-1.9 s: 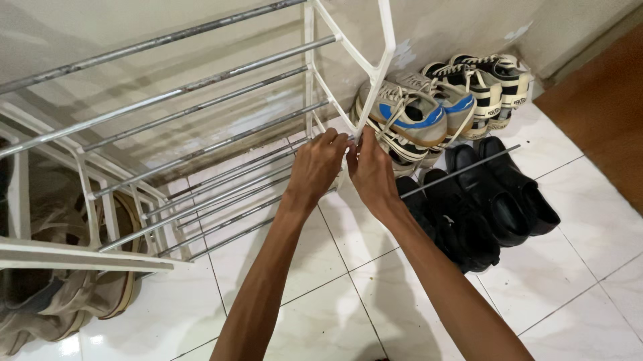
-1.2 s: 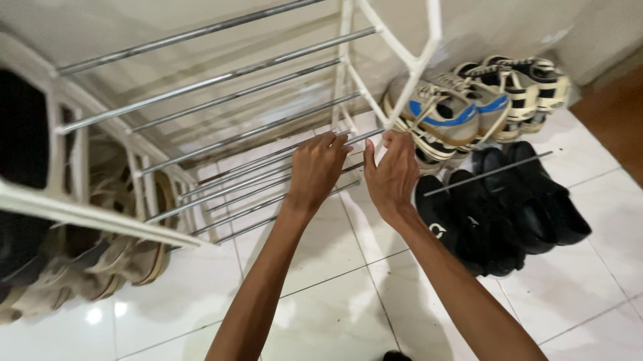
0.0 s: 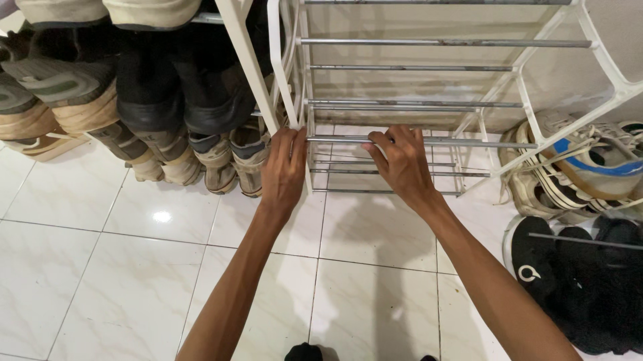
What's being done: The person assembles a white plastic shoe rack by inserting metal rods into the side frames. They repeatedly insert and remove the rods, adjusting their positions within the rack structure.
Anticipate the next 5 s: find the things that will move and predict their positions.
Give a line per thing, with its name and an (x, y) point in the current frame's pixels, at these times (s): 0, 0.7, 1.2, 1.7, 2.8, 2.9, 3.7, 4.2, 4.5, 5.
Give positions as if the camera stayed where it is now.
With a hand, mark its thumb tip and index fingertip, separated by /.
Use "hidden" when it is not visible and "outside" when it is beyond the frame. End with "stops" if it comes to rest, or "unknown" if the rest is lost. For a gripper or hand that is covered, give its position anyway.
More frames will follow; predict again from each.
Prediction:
silver metal rod: (418, 141) (415, 147) (412, 143) (415, 138) (399, 144) (395, 148) (409, 147) (405, 153) (408, 142) (403, 158)
left hand: (303, 145)/(302, 128) (294, 148)/(300, 134) (336, 154)/(341, 137) (398, 147)/(405, 132) (506, 147)/(534, 134) (505, 150)/(533, 135) (528, 150)/(535, 136) (524, 145)/(523, 140) (534, 146)/(528, 138) (527, 147)/(525, 142)
right hand: (366, 146)/(372, 140) (359, 159)/(366, 154) (362, 151)/(370, 142) (431, 144)/(443, 131) (535, 148)/(555, 129) (537, 148)/(556, 130) (539, 148)/(562, 129) (539, 146)/(558, 131) (539, 147)/(561, 129) (539, 146)/(555, 136)

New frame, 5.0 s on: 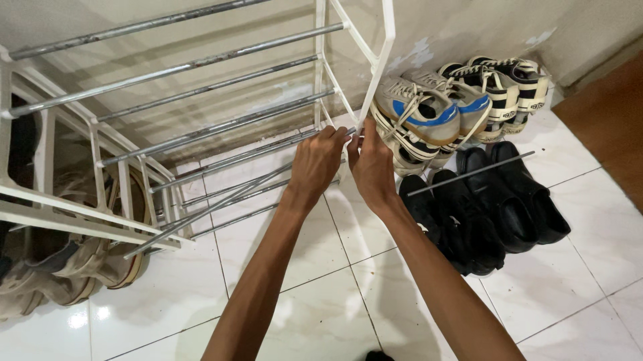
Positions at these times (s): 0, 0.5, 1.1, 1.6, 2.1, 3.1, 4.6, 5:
silver metal rod: (240, 194) (242, 190) (265, 208) (281, 220) (391, 202) (483, 189) (473, 181) (467, 173)
left hand: (346, 140)/(343, 137) (346, 135)/(343, 138) (334, 141)/(337, 137) (366, 156)/(366, 155) (385, 206)/(380, 205) (437, 203)/(439, 197) (424, 186)/(426, 178) (416, 189)/(423, 180)
right hand: (355, 137)/(361, 124) (355, 139)/(361, 122) (356, 138)/(365, 119) (366, 147)/(363, 154) (463, 178)/(452, 184) (494, 191)/(492, 181) (458, 189)/(455, 178) (454, 186)/(457, 173)

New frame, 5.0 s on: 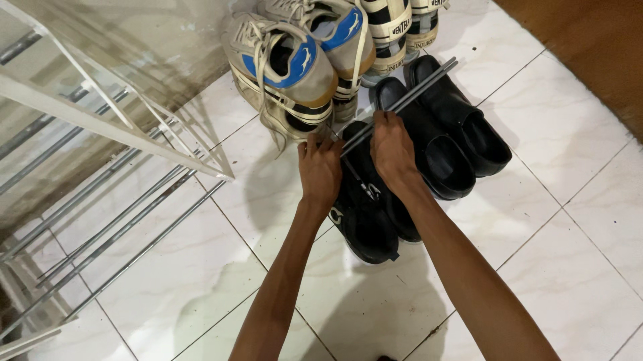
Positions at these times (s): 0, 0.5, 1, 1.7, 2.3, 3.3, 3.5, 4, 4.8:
silver metal rod: (397, 109) (385, 118) (388, 127) stops
white plastic shoe rack: (70, 155) (70, 155) (70, 155) (70, 155) (114, 173) (70, 199) (68, 210) (66, 218) (57, 232)
left hand: (335, 157)/(341, 143) (308, 168)/(310, 148) (196, 202)/(195, 187) (154, 256)/(158, 249) (18, 308)/(15, 293) outside outside outside outside
right hand: (380, 136)/(379, 118) (331, 153)/(321, 129) (218, 188)/(213, 180) (169, 236)/(164, 220) (200, 233)/(201, 231) outside outside outside outside

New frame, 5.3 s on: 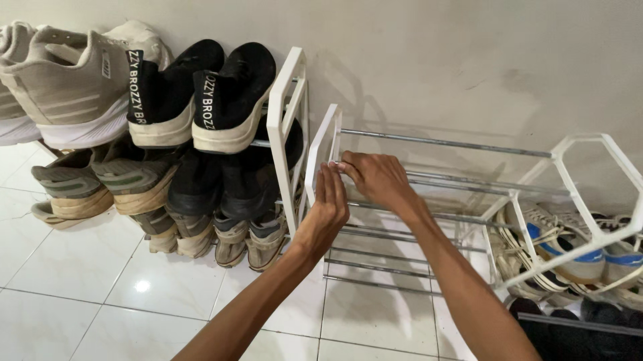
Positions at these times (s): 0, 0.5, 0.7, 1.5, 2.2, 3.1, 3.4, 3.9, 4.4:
left hand: (334, 207)/(332, 172) (326, 205)/(330, 167) (326, 205)/(330, 167) (325, 202)/(328, 166) (324, 200)/(330, 165) (321, 202)/(325, 166) stops
right hand: (340, 166)/(349, 167) (348, 169)/(343, 162) (348, 167)/(344, 160) (339, 167)/(341, 159) (342, 165)/(345, 162) (343, 169)/(338, 158) (347, 166)/(339, 156) (335, 165)/(341, 165) (333, 165)/(340, 162)

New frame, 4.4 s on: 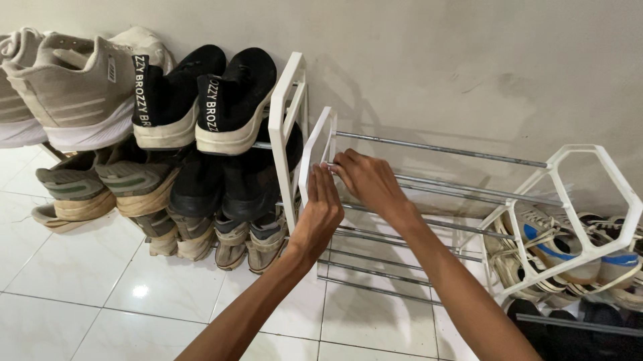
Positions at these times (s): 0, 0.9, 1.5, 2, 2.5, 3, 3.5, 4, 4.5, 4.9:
silver metal rod: (446, 185) (451, 185) (450, 196) (433, 198) (444, 197) (453, 197) (457, 201) (449, 205) (450, 207) (441, 208)
white plastic shoe rack: (425, 219) (429, 219) (427, 229) (418, 229) (430, 227) (441, 226) (448, 231) (438, 235) (437, 233) (432, 232)
left hand: (323, 208)/(325, 172) (322, 204)/(325, 172) (329, 201)/(336, 166) (422, 211)/(444, 190) (447, 201)/(460, 197) (471, 208)/(475, 196) (552, 236)/(559, 223) (560, 237)/(564, 226) stops
right hand: (333, 168)/(340, 165) (335, 168)/(343, 165) (366, 180)/(374, 171) (460, 206)/(468, 202) (475, 206)/(479, 201) (493, 209)/(503, 200) (563, 260)/(576, 246) (602, 264)/(625, 239) (609, 266)/(624, 243) (608, 263)/(627, 237)

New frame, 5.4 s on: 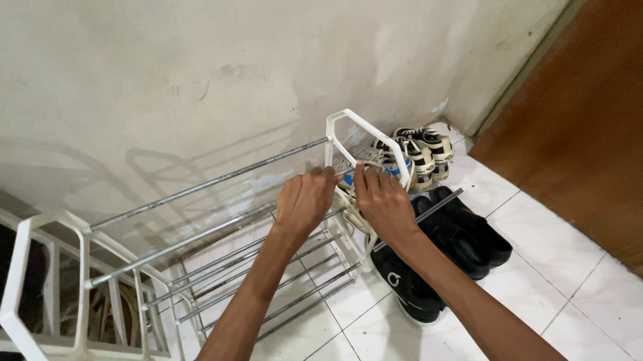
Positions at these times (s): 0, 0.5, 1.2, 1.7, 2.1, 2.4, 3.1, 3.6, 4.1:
silver metal rod: (227, 225) (232, 232) (231, 232) (227, 231) (227, 231) (227, 231) (226, 236) (229, 239) (239, 244)
white plastic shoe rack: (231, 256) (237, 261) (235, 261) (233, 263) (234, 261) (233, 262) (233, 263) (233, 265) (235, 274)
left hand: (339, 177)/(326, 182) (331, 193)/(336, 166) (341, 168)/(336, 174) (338, 185)/(331, 178) (333, 188)/(336, 178) (341, 179)/(333, 180) (340, 179)/(334, 185) (330, 193)/(336, 181) (356, 164)/(345, 171)
right hand: (372, 188)/(363, 161) (371, 188)/(366, 161) (369, 186)/(362, 161) (366, 188)/(361, 163) (367, 186)/(362, 163) (365, 186)/(361, 163) (369, 184)/(363, 163) (368, 184)/(363, 162) (356, 192)/(365, 162)

